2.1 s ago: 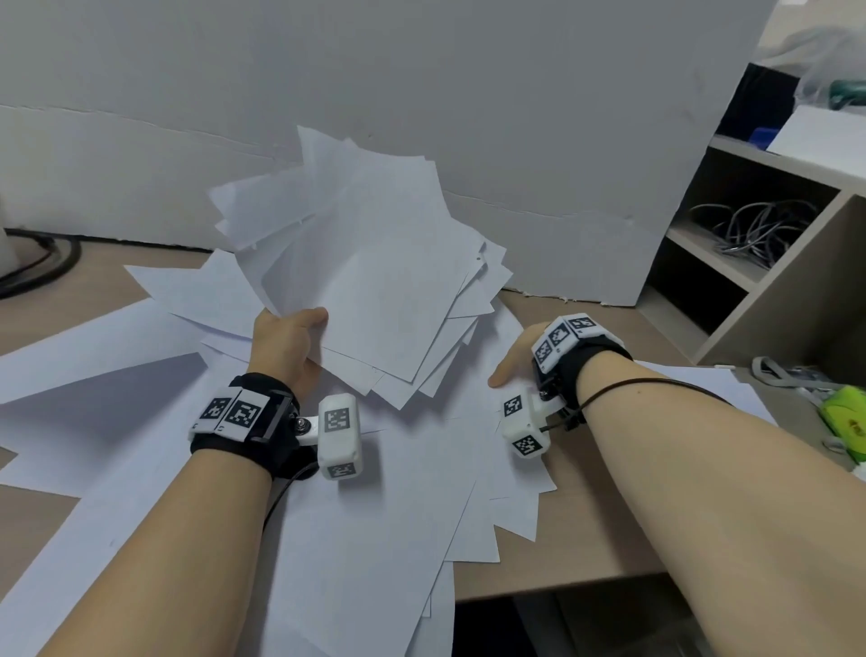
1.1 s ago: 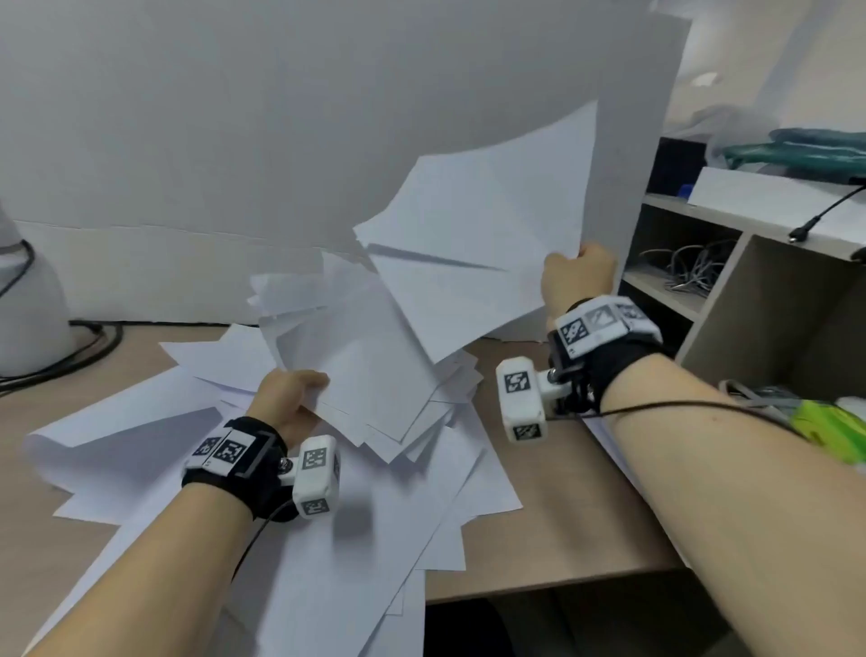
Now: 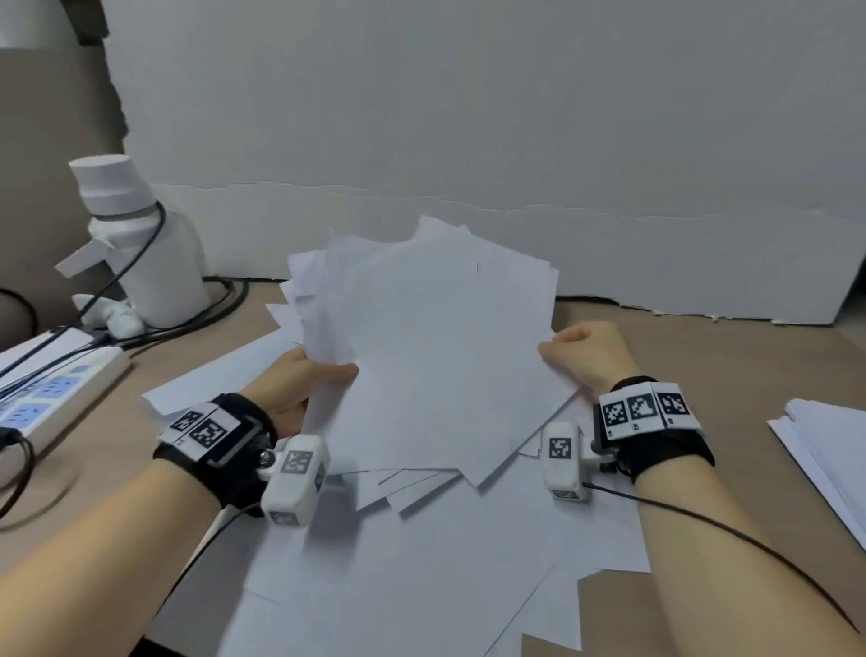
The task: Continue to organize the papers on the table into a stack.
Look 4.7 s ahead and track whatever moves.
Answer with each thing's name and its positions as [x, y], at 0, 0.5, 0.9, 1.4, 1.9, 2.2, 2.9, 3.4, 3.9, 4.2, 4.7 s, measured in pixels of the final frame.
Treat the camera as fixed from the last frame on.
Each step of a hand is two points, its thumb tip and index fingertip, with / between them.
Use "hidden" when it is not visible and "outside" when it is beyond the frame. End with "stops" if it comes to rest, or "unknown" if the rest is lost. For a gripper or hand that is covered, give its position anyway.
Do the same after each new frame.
bundle of white paper sheets: [426, 352] [437, 361] [432, 355] [419, 336] [415, 352] [425, 365] [393, 377] [425, 367] [431, 366] [424, 373] [430, 352]
flat white paper sheet: [216, 379] [216, 379] [216, 379] [216, 379] [216, 379] [216, 379] [216, 379] [216, 379] [216, 379] [198, 370] [198, 346]
left hand: [353, 378]/[358, 370] [362, 360]/[355, 361] [358, 349]/[354, 350] [347, 341]/[335, 337] [354, 354]/[351, 355] [354, 361]/[357, 360] [318, 387]/[320, 378] [340, 335]/[348, 344] [305, 338]/[320, 340] [339, 328]/[364, 349] [340, 368]/[343, 349]
right hand: [537, 346]/[549, 343] [571, 356]/[574, 362] [587, 342]/[581, 351] [590, 368]/[590, 379] [596, 353]/[587, 353] [569, 377]/[574, 382] [637, 281]/[637, 277] [512, 358]/[512, 368] [559, 348]/[543, 348] [509, 370]/[500, 363] [564, 331]/[579, 356]

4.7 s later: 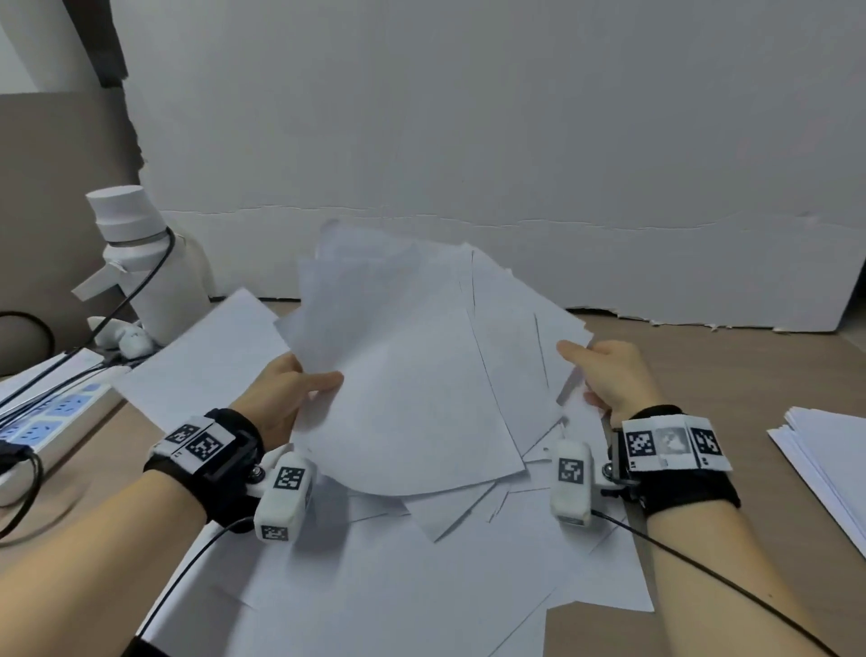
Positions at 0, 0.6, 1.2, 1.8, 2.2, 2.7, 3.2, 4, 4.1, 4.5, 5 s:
bundle of white paper sheets: [426, 366] [446, 373] [422, 420] [416, 395] [420, 354] [407, 335] [370, 293] [392, 362] [378, 360] [395, 352] [412, 363]
flat white paper sheet: [203, 363] [213, 385] stops
left hand: [339, 383]/[343, 364] [358, 387]/[366, 378] [347, 394]/[361, 382] [373, 383]/[389, 377] [345, 362]/[358, 337] [347, 336]/[365, 347] [350, 337]/[370, 343] [352, 371]/[361, 352] [350, 354]/[362, 343] [340, 320]/[371, 336] [341, 316]/[375, 332]
right hand: [559, 343]/[574, 367] [597, 304]/[592, 313] [558, 166]/[555, 159] [456, 319]/[449, 300] [512, 298]/[549, 305] [476, 245]/[467, 245] [441, 122]/[440, 147] [551, 140]/[527, 145] [545, 207]/[524, 206] unknown

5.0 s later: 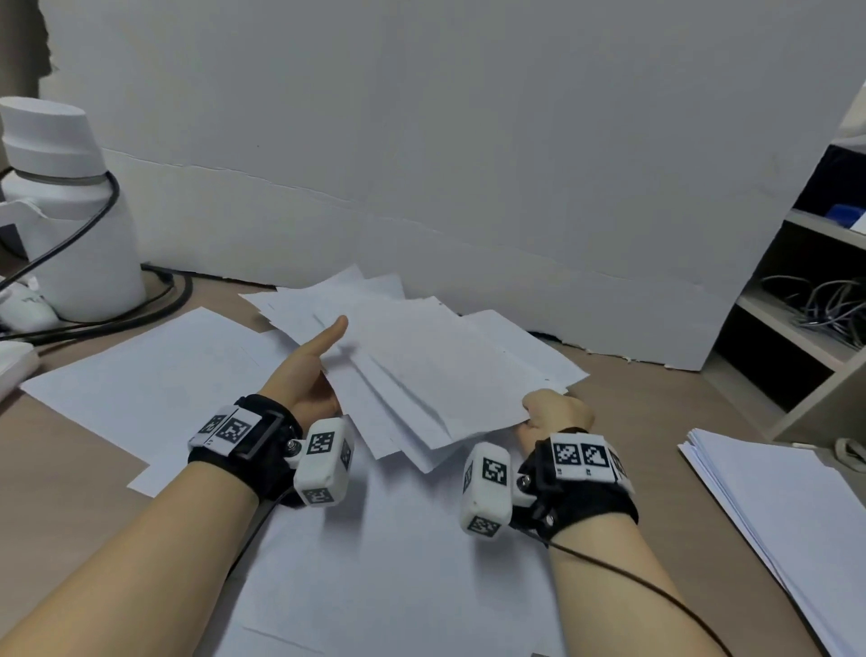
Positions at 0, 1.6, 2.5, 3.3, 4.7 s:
bundle of white paper sheets: [413, 373] [426, 398] [421, 404] [417, 375] [471, 251]
left hand: [353, 318]/[374, 336] [341, 361]/[356, 367] [361, 370]/[366, 379] [371, 371]/[375, 356] [418, 228]/[400, 194]
right hand: [525, 409]/[525, 397] [565, 395]/[561, 397] [505, 439]/[504, 429] [530, 356]/[530, 367] [540, 255]/[554, 236]

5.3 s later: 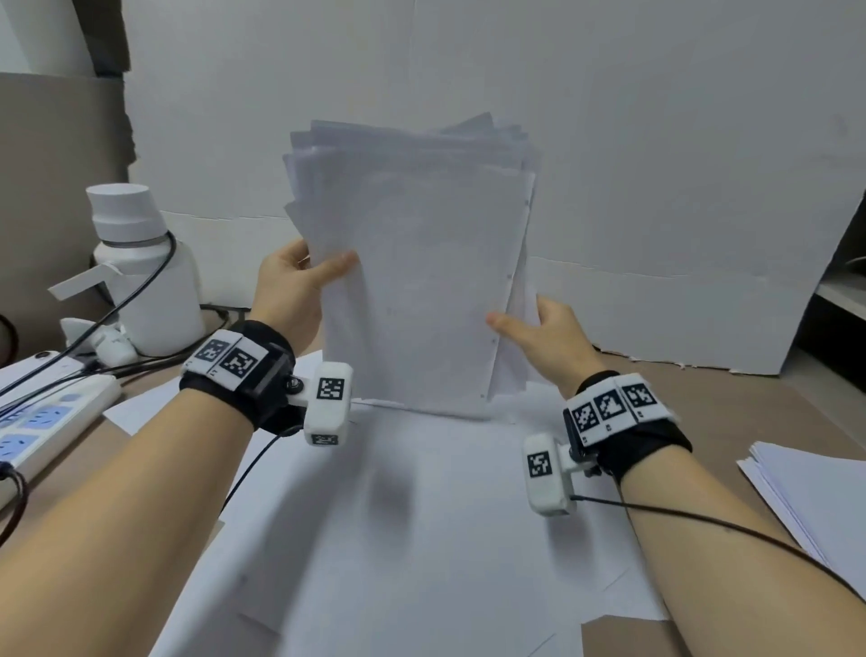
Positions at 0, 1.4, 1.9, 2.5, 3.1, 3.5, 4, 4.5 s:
bundle of white paper sheets: [419, 271] [427, 330] [438, 334] [443, 317] [429, 322] stops
left hand: [353, 263]/[350, 245] [345, 332]/[335, 307] [374, 308]/[349, 274] [366, 283]/[349, 266] [360, 311]/[333, 297] [358, 294]/[336, 227] [350, 290]/[313, 264] [355, 334]/[350, 317]
right hand: [492, 312]/[497, 311] [514, 329]/[514, 316] [521, 298]/[580, 219] [534, 299]/[540, 267] [499, 331]/[508, 314] [508, 330]/[507, 314] [503, 329]/[499, 316] [502, 332]/[498, 331]

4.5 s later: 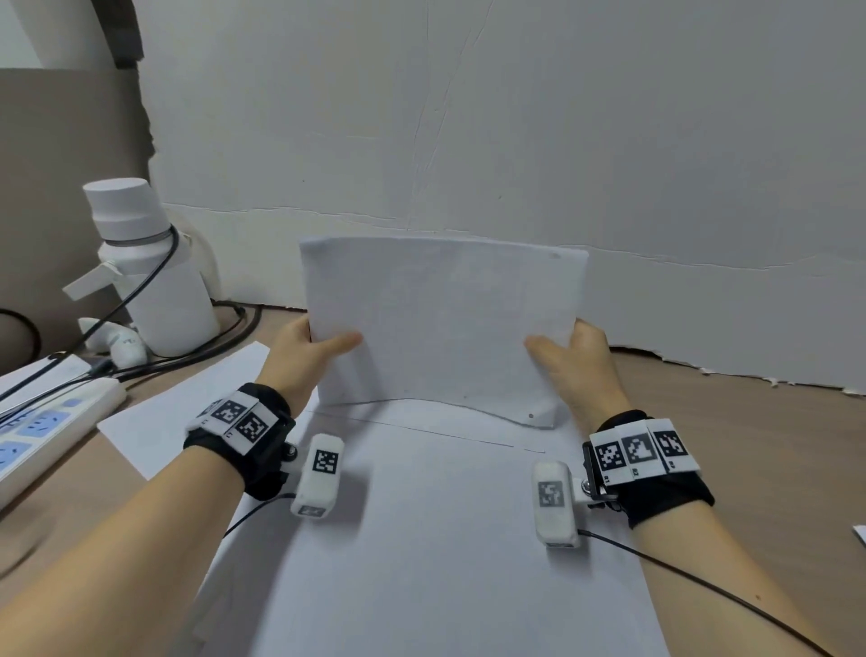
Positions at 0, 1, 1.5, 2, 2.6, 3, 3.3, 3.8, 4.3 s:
bundle of white paper sheets: [441, 328] [385, 388] [388, 399] [390, 410] [394, 430] [410, 432] [406, 441] [376, 441] [467, 471]
loose bunch of white paper sheets: [433, 522] [433, 522] [479, 628] [539, 597] [583, 540] [557, 521] [578, 506] [851, 349] [499, 456]
left hand: [359, 339]/[355, 319] [340, 434]/[342, 426] unknown
right hand: [531, 340]/[526, 339] [604, 434]/[625, 445] [596, 524]/[653, 491] [657, 521]/[673, 501] [705, 502]/[724, 505] [595, 506]/[611, 514] [610, 514]/[634, 506] outside [616, 491]/[629, 480]

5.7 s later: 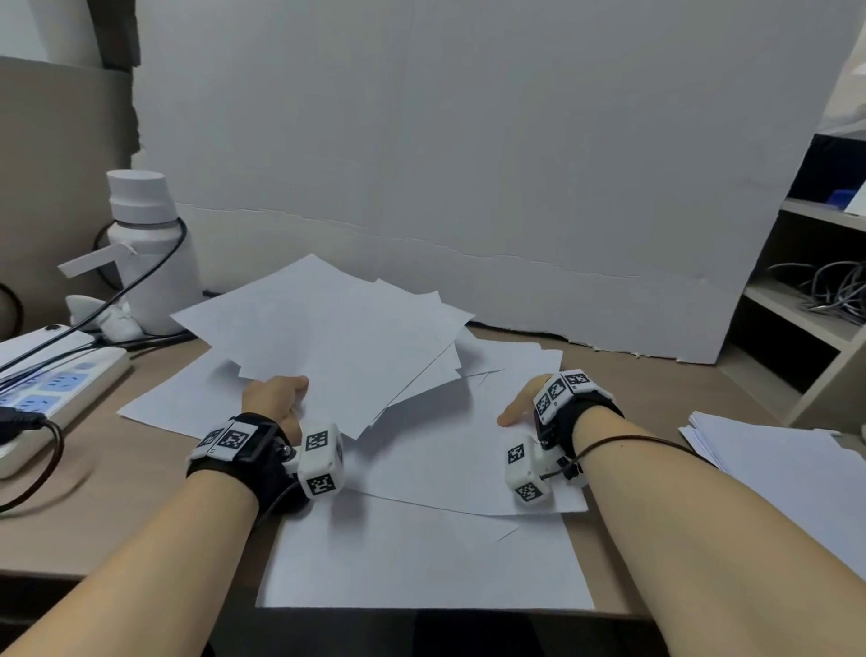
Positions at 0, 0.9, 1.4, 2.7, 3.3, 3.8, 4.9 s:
bundle of white paper sheets: [332, 339] [333, 333] [315, 343] [435, 398] [405, 387] [382, 379] [355, 354]
thin pile of white paper sheets: [453, 440] [458, 427] [640, 403] hidden hidden hidden hidden
single white paper sheet: hidden hidden hidden [593, 336] [587, 330] [573, 367] [512, 361]
left hand: [308, 383]/[297, 386] [297, 383]/[306, 390] [288, 383]/[276, 387] [370, 376]/[402, 389] [324, 412]/[329, 396] [330, 404]/[340, 395] [287, 388]/[284, 370]
right hand: [499, 418]/[534, 406] [510, 401]/[519, 400] [662, 368]/[657, 366] [494, 413]/[498, 407] [553, 374]/[547, 376] [475, 417]/[475, 418] [493, 323]/[496, 334]

